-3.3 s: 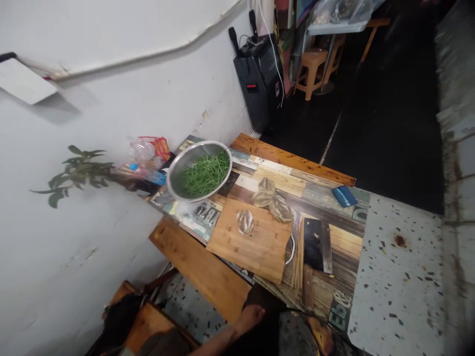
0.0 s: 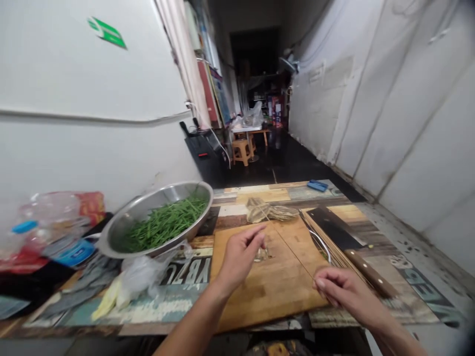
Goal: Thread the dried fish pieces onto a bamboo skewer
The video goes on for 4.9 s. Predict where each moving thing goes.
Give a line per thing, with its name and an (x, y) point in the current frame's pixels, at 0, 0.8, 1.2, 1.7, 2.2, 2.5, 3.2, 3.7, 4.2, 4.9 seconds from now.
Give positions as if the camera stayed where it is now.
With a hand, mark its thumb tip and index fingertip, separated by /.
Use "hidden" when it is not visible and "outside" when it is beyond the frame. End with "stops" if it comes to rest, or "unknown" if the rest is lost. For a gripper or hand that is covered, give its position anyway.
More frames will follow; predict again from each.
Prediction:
flat dried fish piece: (260, 253) (254, 246) (259, 239) (245, 223) (242, 220) (240, 219) (241, 218) (241, 217) (244, 216) (250, 217)
bamboo skewer: (303, 266) (295, 268) (294, 268) (273, 250) (270, 247) (270, 248) (272, 248) stops
left hand: (264, 234)/(268, 227) (250, 234)/(242, 237) (253, 228)/(247, 230) (244, 220)/(239, 220) (242, 221)/(238, 218) (245, 220)/(236, 217) (247, 220)/(236, 212) (246, 220)/(235, 211) (248, 220)/(237, 209) (253, 222)/(242, 209)
right hand: (316, 279)/(322, 295) (300, 273)/(290, 261) (296, 272)/(288, 264) (278, 254)/(270, 248) (276, 252)/(266, 245) (277, 253)/(267, 247) (276, 252)/(268, 249) (277, 254)/(268, 249) (278, 253)/(269, 249) (278, 249)/(268, 247)

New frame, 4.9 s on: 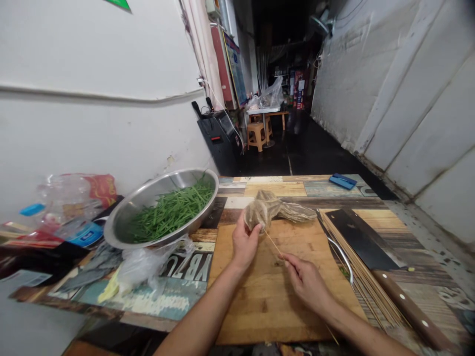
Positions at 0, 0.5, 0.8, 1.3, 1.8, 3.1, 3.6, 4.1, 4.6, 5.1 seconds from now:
flat dried fish piece: (257, 216) (257, 214) (255, 215) (260, 221) (260, 226) (267, 233) (262, 229) (263, 229) (265, 227) (264, 225)
left hand: (260, 224)/(248, 207) (261, 222)/(250, 207) (261, 221)/(251, 210) (265, 225)/(259, 214) (262, 226)/(260, 221) (272, 234)/(270, 229) (263, 226)/(260, 219) (263, 224)/(258, 218) (269, 228)/(266, 225) (266, 225)/(264, 224)
right hand: (286, 262)/(275, 255) (286, 262)/(275, 254) (287, 262)/(276, 253) (284, 258)/(276, 249) (285, 260)/(277, 259) (280, 255)/(277, 263) (282, 259)/(274, 255) (282, 258)/(273, 255) (283, 257)/(273, 251) (287, 250)/(276, 252)

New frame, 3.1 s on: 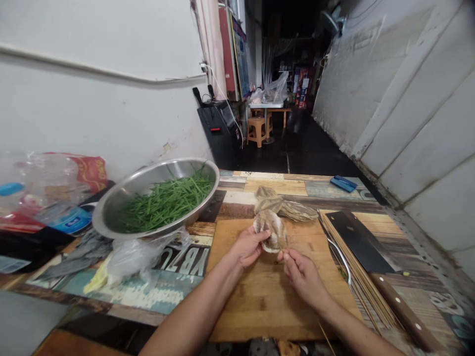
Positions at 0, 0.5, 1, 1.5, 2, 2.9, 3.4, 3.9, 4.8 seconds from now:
left hand: (276, 232)/(272, 226) (267, 223)/(263, 217) (266, 222)/(260, 215) (272, 226)/(268, 223) (270, 223)/(266, 221) (267, 222)/(263, 218) (266, 224)/(264, 222) (265, 224)/(264, 223) (262, 215)/(262, 216)
right hand: (283, 254)/(278, 262) (284, 258)/(275, 254) (284, 258)/(274, 253) (285, 256)/(275, 249) (291, 250)/(278, 251) (288, 253)/(280, 257) (286, 255)/(277, 259) (285, 255)/(279, 263) (286, 254)/(281, 265)

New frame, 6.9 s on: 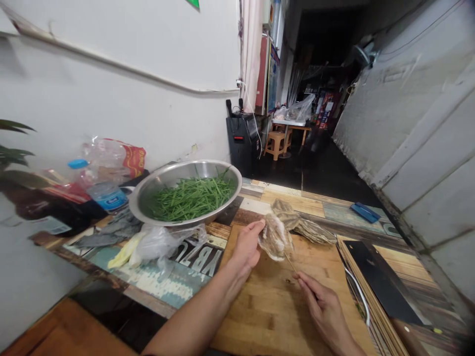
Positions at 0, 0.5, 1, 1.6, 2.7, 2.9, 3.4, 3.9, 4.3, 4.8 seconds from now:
flat dried fish piece: (275, 237) (274, 236) (273, 236) (274, 240) (277, 243) (278, 242) (279, 240) (283, 239) (290, 251) (283, 242)
left hand: (269, 221)/(267, 223) (268, 220)/(267, 223) (264, 220)/(263, 220) (266, 220)/(266, 222) (272, 224)/(269, 226) (272, 223)/(270, 224) (278, 225)/(275, 224) (282, 226)/(281, 225) (290, 236)/(290, 238) (283, 235)/(288, 234)
right hand: (300, 284)/(291, 275) (295, 281)/(290, 273) (298, 279)/(292, 273) (300, 283)/(294, 277) (298, 280)/(290, 285) (295, 276)/(289, 281) (296, 276)/(286, 281) (301, 281)/(289, 285) (301, 275)/(292, 285) (302, 274)/(292, 280)

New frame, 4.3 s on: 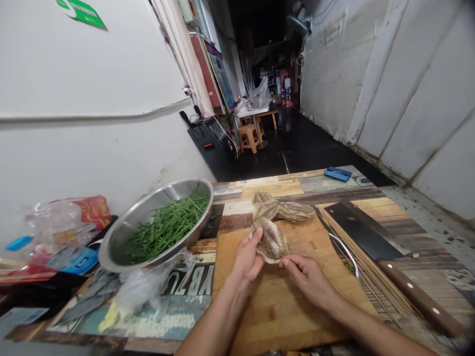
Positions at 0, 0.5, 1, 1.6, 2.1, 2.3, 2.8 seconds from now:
flat dried fish piece: (269, 240) (263, 235) (256, 235) (264, 219) (268, 219) (266, 219) (314, 176)
bamboo skewer: (284, 260) (282, 254) (281, 259) (284, 252) (288, 253) (287, 249) (336, 194)
left hand: (265, 227)/(267, 228) (261, 227)/(266, 224) (255, 228)/(258, 224) (271, 234)/(270, 233) (259, 228)/(262, 226) (257, 230)/(258, 227) (264, 240)/(267, 231)
right hand: (283, 259)/(280, 271) (286, 257)/(280, 265) (284, 261)/(279, 269) (290, 257)/(284, 262) (293, 256)/(287, 261) (293, 254)/(288, 261) (343, 200)/(337, 206)

